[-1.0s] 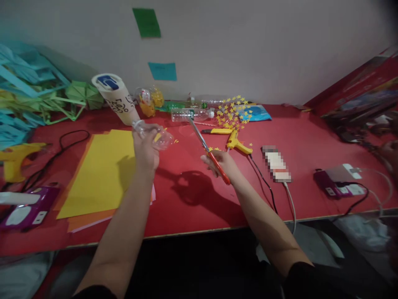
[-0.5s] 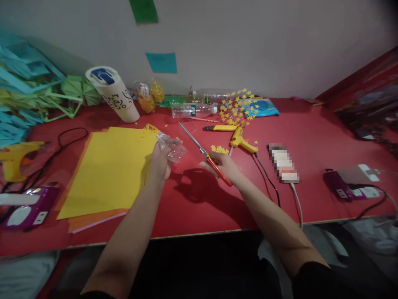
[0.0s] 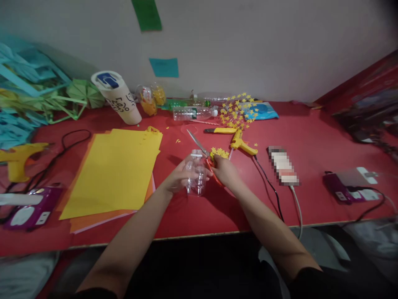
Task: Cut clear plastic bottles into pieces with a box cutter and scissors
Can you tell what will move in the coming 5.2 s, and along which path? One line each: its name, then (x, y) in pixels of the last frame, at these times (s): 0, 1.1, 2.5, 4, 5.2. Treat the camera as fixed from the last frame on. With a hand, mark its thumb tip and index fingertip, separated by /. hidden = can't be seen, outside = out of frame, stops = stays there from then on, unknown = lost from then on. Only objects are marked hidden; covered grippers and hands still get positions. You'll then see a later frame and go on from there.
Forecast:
clear plastic bottle top section: (196, 173) (178, 161) stops
scissors with red and yellow handles: (208, 156) (184, 146) stops
left hand: (200, 176)/(205, 158) (180, 161)/(186, 148) stops

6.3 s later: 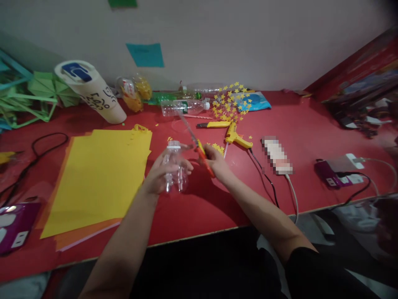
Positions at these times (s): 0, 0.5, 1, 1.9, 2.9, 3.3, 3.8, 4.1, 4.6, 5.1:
clear plastic bottle top section: (175, 167) (152, 151) (155, 150) (156, 150) (159, 150) (158, 149) (163, 151) (164, 151) (167, 153) (169, 154)
scissors with red and yellow handles: (198, 147) (196, 175) (190, 173) (189, 175) (188, 173) (188, 173) (189, 172) stops
left hand: (180, 166)/(183, 148) (155, 142)/(153, 144) (158, 142)/(154, 145) (158, 142)/(153, 143) (163, 145)/(154, 142) (162, 145)/(153, 142) (170, 149)/(159, 142) (169, 148)/(159, 143) (174, 152)/(163, 142) (176, 154)/(165, 143)
right hand: (194, 160)/(197, 154) (195, 190)/(207, 185) (189, 185)/(205, 186) (185, 186)/(202, 188) (184, 184)/(200, 189) (185, 184)/(202, 187) (186, 181)/(203, 186) stops

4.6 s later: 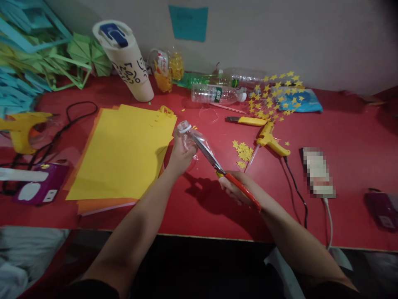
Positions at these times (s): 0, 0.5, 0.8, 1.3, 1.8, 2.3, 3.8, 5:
clear plastic bottle top section: (192, 143) (194, 144) (194, 144) (193, 144) (186, 137) (179, 136) stops
scissors with red and yellow handles: (221, 171) (222, 171) (222, 171) (220, 170) (224, 170) (230, 169) (222, 172) (221, 172)
left hand: (199, 142)/(190, 129) (201, 145)/(192, 131) (202, 146)/(193, 133) (198, 144)/(190, 128) (189, 137)/(175, 114) (178, 134)/(164, 114) (186, 131)/(171, 116) (185, 127)/(165, 110)
right hand: (211, 179)/(226, 188) (212, 179)/(226, 187) (210, 179)/(226, 187) (213, 178)/(223, 189) (214, 183)/(232, 186) (222, 183)/(241, 184) (217, 185)/(233, 188) (212, 183)/(230, 189)

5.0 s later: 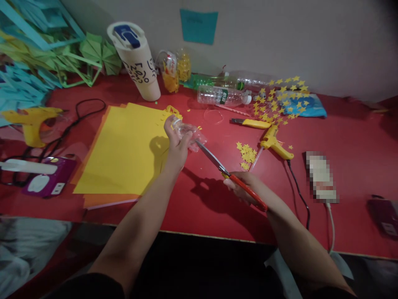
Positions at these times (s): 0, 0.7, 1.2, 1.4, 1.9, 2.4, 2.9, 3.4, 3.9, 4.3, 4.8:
clear plastic bottle top section: (188, 135) (192, 136) (194, 137) (194, 137) (194, 138) (198, 139) stops
left hand: (192, 127)/(172, 109) (196, 132)/(180, 114) (201, 139)/(188, 118) (202, 137)/(187, 118) (201, 138)/(186, 117) (206, 141)/(193, 119) (203, 140)/(191, 119) stops
right hand: (216, 182)/(234, 189) (216, 181)/(231, 189) (216, 180)/(229, 187) (216, 180)/(230, 187) (218, 180)/(231, 187) (219, 178)/(230, 189) (215, 179)/(228, 188) (219, 177)/(228, 188) (221, 174)/(226, 190) (223, 176)/(227, 192) (215, 175)/(223, 188)

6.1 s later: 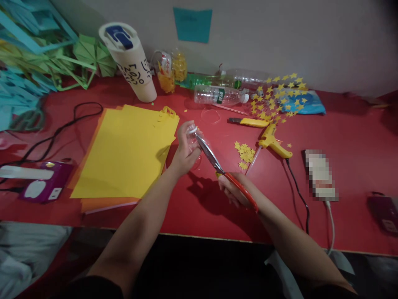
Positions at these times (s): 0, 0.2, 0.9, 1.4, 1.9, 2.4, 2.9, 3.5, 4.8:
clear plastic bottle top section: (195, 145) (195, 145) (182, 135) (181, 136) (182, 136) (185, 137) (185, 137) (186, 136) (192, 140)
scissors with red and yellow handles: (221, 171) (221, 171) (226, 170) (232, 174) (233, 173) (224, 173) stops
left hand: (201, 146)/(193, 123) (200, 145)/(193, 123) (190, 141)/(172, 114) (182, 136)/(168, 115) (189, 132)/(171, 116) (190, 133)/(173, 117) (193, 132)/(174, 118) (195, 134)/(176, 118) (200, 141)/(183, 121)
right hand: (211, 176)/(222, 188) (210, 178)/(222, 188) (218, 182)/(230, 189) (223, 188)/(240, 186) (226, 186)/(244, 187) (217, 187)/(234, 189) (214, 183)/(230, 191) (212, 183)/(226, 190) (212, 180)/(227, 188)

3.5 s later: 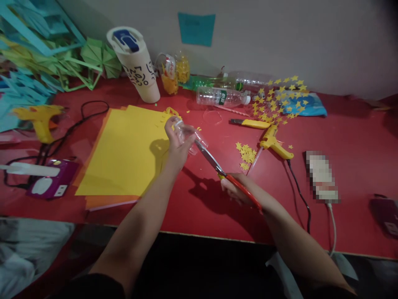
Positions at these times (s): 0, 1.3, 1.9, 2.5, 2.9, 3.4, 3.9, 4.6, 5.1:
clear plastic bottle top section: (189, 136) (194, 140) (198, 143) (197, 145) (198, 145) (197, 144) (187, 135) (205, 148) (190, 139)
scissors with red and yellow handles: (222, 173) (224, 172) (224, 171) (225, 170) (225, 170) (223, 169) (230, 166) (230, 163) (233, 167)
left hand: (197, 134)/(179, 118) (202, 141)/(186, 121) (204, 145)/(192, 123) (206, 148)/(196, 125) (206, 148)/(196, 126) (207, 149)/(195, 125) (197, 137)/(175, 117) (200, 146)/(202, 128) (187, 140)/(183, 124)
right hand: (214, 182)/(228, 190) (214, 180)/(228, 188) (214, 177)/(228, 187) (217, 175)/(227, 186) (214, 178)/(229, 187) (215, 176)/(225, 187) (225, 175)/(234, 185) (218, 168)/(236, 176) (224, 179)/(237, 182)

